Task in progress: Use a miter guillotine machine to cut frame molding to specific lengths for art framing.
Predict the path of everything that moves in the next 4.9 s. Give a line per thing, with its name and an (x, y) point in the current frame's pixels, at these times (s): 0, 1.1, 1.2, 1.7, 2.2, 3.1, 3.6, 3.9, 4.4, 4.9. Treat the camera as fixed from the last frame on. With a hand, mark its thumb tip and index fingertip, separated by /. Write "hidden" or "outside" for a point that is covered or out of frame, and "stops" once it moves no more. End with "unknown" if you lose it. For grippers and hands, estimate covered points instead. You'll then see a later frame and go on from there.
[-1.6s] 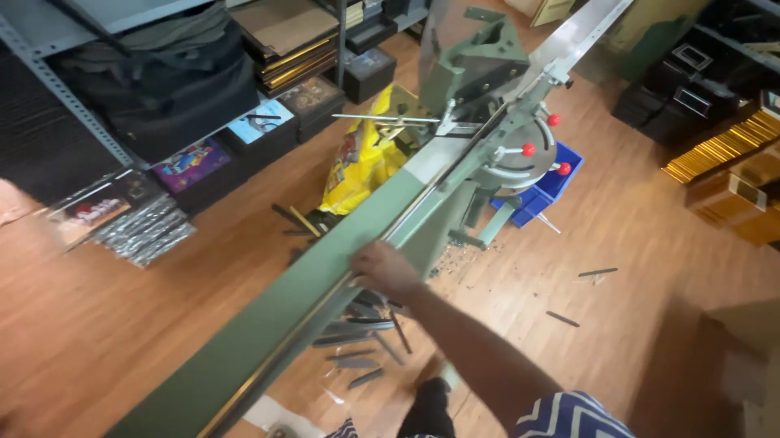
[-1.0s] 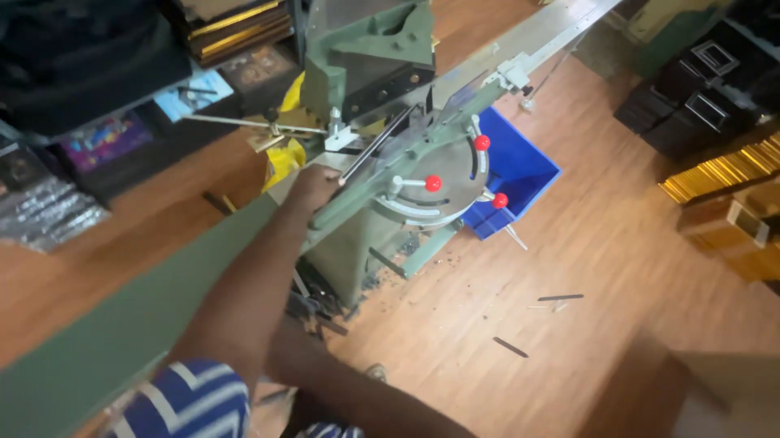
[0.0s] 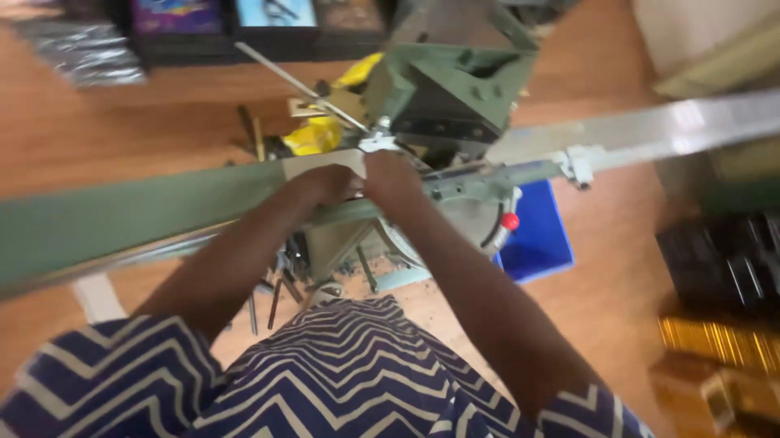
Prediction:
long black and gold molding strip: (207, 234) (47, 297) (59, 286) (144, 245) (247, 226) (230, 228) (250, 214) (278, 204) (316, 191) (321, 192)
blade advance lever with red knob: (510, 281) (510, 281) (510, 281) (510, 281) (510, 281) (510, 281) (503, 267) (509, 269) (528, 235) (530, 235)
green V-shaped guillotine blade head: (453, 88) (453, 88) (453, 88) (453, 88) (453, 88) (453, 88) (453, 88) (484, 82) (473, 109) (466, 117)
left hand: (357, 200)/(359, 198) outside outside (192, 194)/(192, 171) (356, 199)/(365, 194) (350, 200)/(370, 189) (353, 192)/(370, 186) (360, 192)/(376, 185) (364, 190)/(375, 185) (361, 191)/(369, 186)
right hand: (369, 191)/(374, 178) (395, 219)/(403, 213) (377, 209)/(386, 205) (369, 197)/(374, 197) (357, 192)/(357, 183) (523, 425)/(519, 425) (492, 286)/(496, 268) (488, 254)/(496, 251) (510, 234)/(515, 231) (509, 230)/(514, 228)

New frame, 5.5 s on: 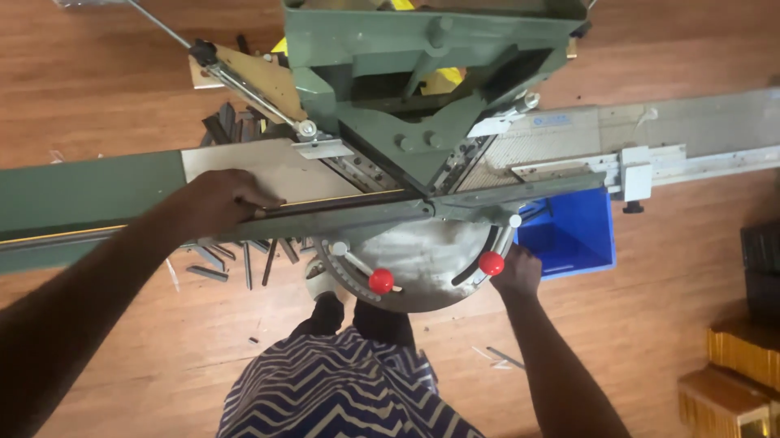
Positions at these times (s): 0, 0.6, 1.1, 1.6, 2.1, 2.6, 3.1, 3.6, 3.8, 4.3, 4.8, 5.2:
long black and gold molding strip: (189, 223) (186, 222) (185, 220) (160, 224) (180, 224) (184, 225) (201, 221) (230, 213) (231, 214) (221, 218) stops
blade advance lever with red knob: (517, 265) (520, 257) (520, 258) (485, 300) (480, 305) (481, 303) (480, 304) (482, 300) (480, 297) (505, 281) (495, 291) (514, 273)
green V-shaped guillotine blade head: (420, 119) (438, 110) (413, 122) (432, 86) (429, 83) (429, 83) (429, 83) (429, 83) (429, 83) (437, 100) (411, 111) (430, 105)
left hand: (257, 214)/(276, 205) (248, 213)/(270, 206) (249, 212)/(270, 205) (257, 208)/(281, 197) (338, 197)/(349, 190) (233, 213)/(243, 202) (269, 212)/(278, 202) (327, 199)/(340, 196) (312, 196)/(328, 192) (323, 204)/(304, 200) (315, 202)/(305, 201) (315, 200)/(308, 199)
right hand: (492, 256)/(500, 252) (492, 250)/(500, 242) (495, 248)/(502, 242) (460, 273)/(477, 271) (458, 275)/(474, 266) (459, 273)/(476, 270) (460, 275)/(473, 268) (460, 275)/(475, 273) (457, 274)/(473, 275) (485, 263)/(494, 264) (476, 269)/(487, 266) (493, 258)/(504, 253)

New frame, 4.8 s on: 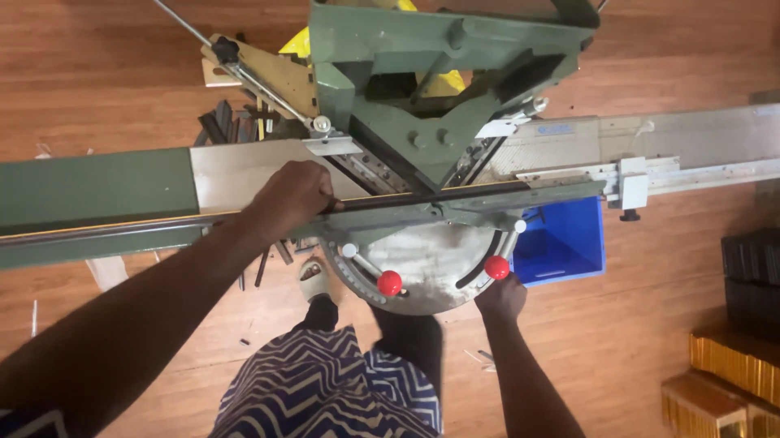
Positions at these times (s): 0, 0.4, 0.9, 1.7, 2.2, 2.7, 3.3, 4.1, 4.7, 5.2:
long black and gold molding strip: (238, 218) (237, 213) (239, 213) (225, 211) (198, 211) (187, 210) (205, 217) (216, 212) (228, 207) (231, 209)
short mitered molding piece: hidden hidden hidden (490, 189) (490, 189) (491, 178) (677, 264) (453, 252) stops
blade advance lever with red knob: (501, 296) (521, 279) (508, 294) (522, 269) (483, 321) (483, 321) (483, 321) (483, 321) (498, 295) (519, 280)
green V-shaped guillotine blade head: (433, 114) (461, 109) (440, 122) (440, 122) (440, 122) (440, 122) (440, 122) (440, 122) (478, 85) (474, 108)
left hand: (333, 198)/(322, 197) (334, 196)/(326, 194) (336, 197)/(325, 195) (334, 196)/(323, 194) (322, 193)/(339, 187) (311, 197)/(322, 187) (386, 199)/(395, 185) (333, 193)/(337, 190) (332, 194)/(333, 188) (329, 197)/(331, 198)
right hand: (480, 273)/(491, 271) (497, 263)/(508, 259) (483, 269)/(492, 270) (493, 260)/(506, 251) (532, 271)/(535, 269) (484, 176)/(484, 156) (688, 259)/(685, 248) (504, 294)/(503, 296) (473, 269)/(491, 258) (495, 262)/(504, 262)

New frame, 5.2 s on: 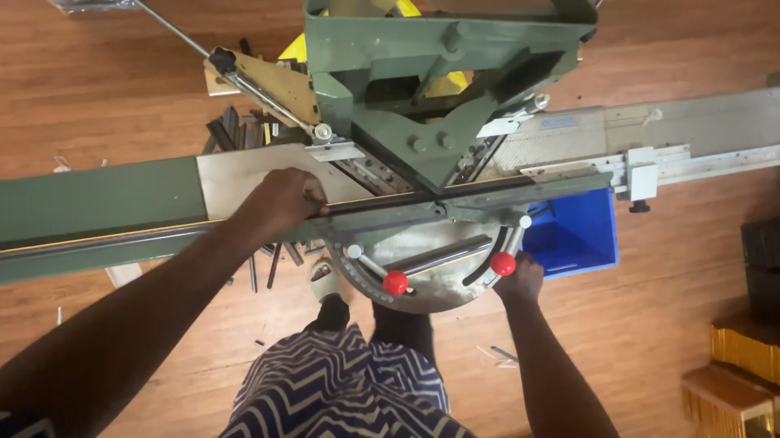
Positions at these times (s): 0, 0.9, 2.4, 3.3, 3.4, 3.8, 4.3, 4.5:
long black and gold molding strip: (219, 225) (221, 224) (185, 229) (207, 228) (208, 224) (218, 220) (225, 226) (218, 225)
short mitered molding piece: hidden (489, 185) (550, 163) (454, 272) (447, 267) stops
blade advance lever with red knob: (518, 277) (531, 258) (500, 317) (497, 302) (496, 301) (495, 296) (513, 278) (514, 280)
left hand: (317, 207)/(320, 207) (319, 207)/(323, 209) (336, 209)/(337, 199) (333, 201)/(341, 194) (340, 195)/(347, 192) (341, 193)/(361, 190) (334, 204)/(319, 204) (329, 201)/(318, 205)
right hand: (494, 260)/(503, 260) (501, 246)/(509, 239) (577, 177)/(576, 165) (462, 274)/(456, 282) (492, 283)/(490, 290) (471, 276)/(486, 270) (489, 258)/(499, 261) (490, 260)/(499, 261)

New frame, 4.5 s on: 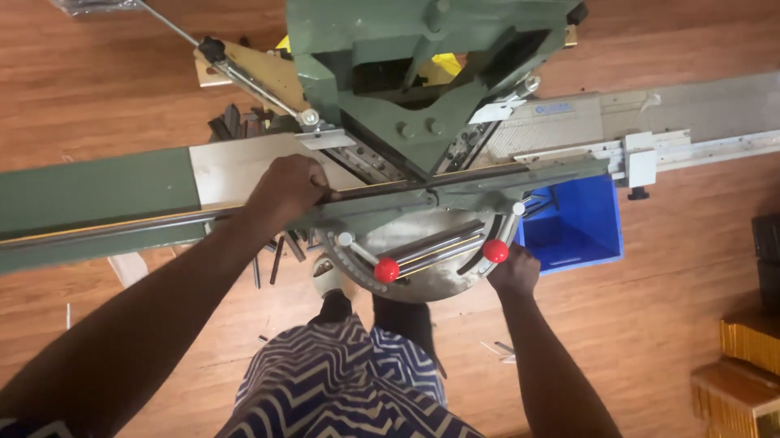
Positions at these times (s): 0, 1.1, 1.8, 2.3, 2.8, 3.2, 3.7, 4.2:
long black and gold molding strip: (219, 214) (218, 217) (167, 223) (164, 224) (177, 219) (207, 224) stops
short mitered molding piece: hidden (489, 171) (506, 170) (585, 149) (453, 267) (443, 253) stops
blade advance lever with red knob: (513, 269) (519, 272) (483, 310) (483, 310) (483, 310) (483, 310) (485, 299) (515, 274)
green V-shaped guillotine blade head: (420, 105) (420, 105) (420, 105) (420, 105) (420, 105) (420, 105) (420, 105) (434, 93)
thin white scrap strip: hidden hidden hidden hidden (466, 243) (493, 280) (604, 313) hidden
left hand: (326, 190)/(316, 195) (341, 196)/(322, 196) (312, 199)/(324, 189) (276, 211)/(278, 202) (289, 199)/(290, 190) (328, 203)/(322, 196) (330, 198)/(326, 194) (316, 200)/(320, 201)
right hand: (490, 250)/(499, 251) (494, 251)/(509, 254) (525, 145)/(516, 140) (574, 158)/(586, 154) (445, 278)/(453, 275) (503, 278)/(503, 277) (462, 282)/(476, 274) (489, 254)/(501, 256)

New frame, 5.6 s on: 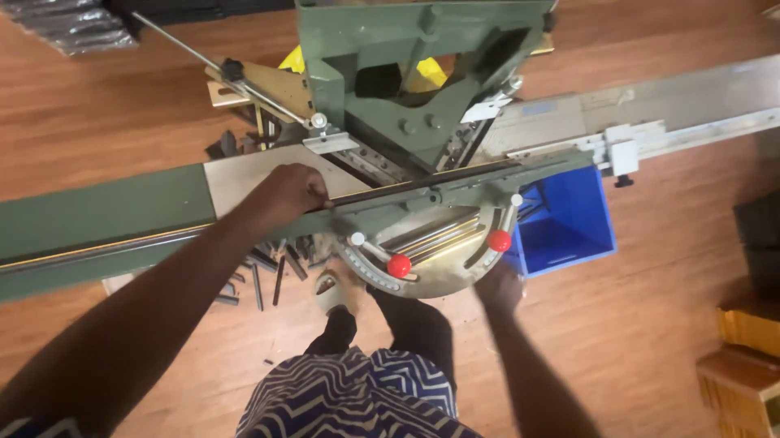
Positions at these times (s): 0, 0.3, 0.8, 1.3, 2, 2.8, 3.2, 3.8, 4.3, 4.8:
long black and gold molding strip: (207, 230) (199, 234) (177, 232) (169, 238) (171, 249) (205, 238) (199, 236) (185, 236) (190, 237) (198, 234)
short mitered molding piece: (479, 169) (479, 169) (491, 150) (582, 119) (433, 264) stops
blade advance lever with red knob: (497, 283) (477, 298) (476, 306) (476, 306) (476, 306) (491, 280) (503, 270) (505, 265) (508, 268) (517, 248)
green V-shaped guillotine blade head: (420, 101) (426, 78) (404, 83) (404, 83) (404, 83) (404, 83) (406, 108) (420, 99) (405, 117) (418, 111)
left hand: (324, 199)/(325, 200) (325, 203)/(323, 202) (307, 201)/(321, 194) (280, 213)/(278, 208) (276, 218)/(280, 210) (308, 207)/(309, 204) (299, 210)/(299, 210) stops
right hand: (477, 262)/(493, 264) (465, 280)/(474, 271) (491, 146)/(475, 143) (585, 141)/(589, 133) (429, 262)/(429, 270) (475, 259)/(485, 263) (480, 252)/(488, 254) (479, 249)/(487, 251) (482, 250)/(490, 253) (484, 240)/(498, 235)

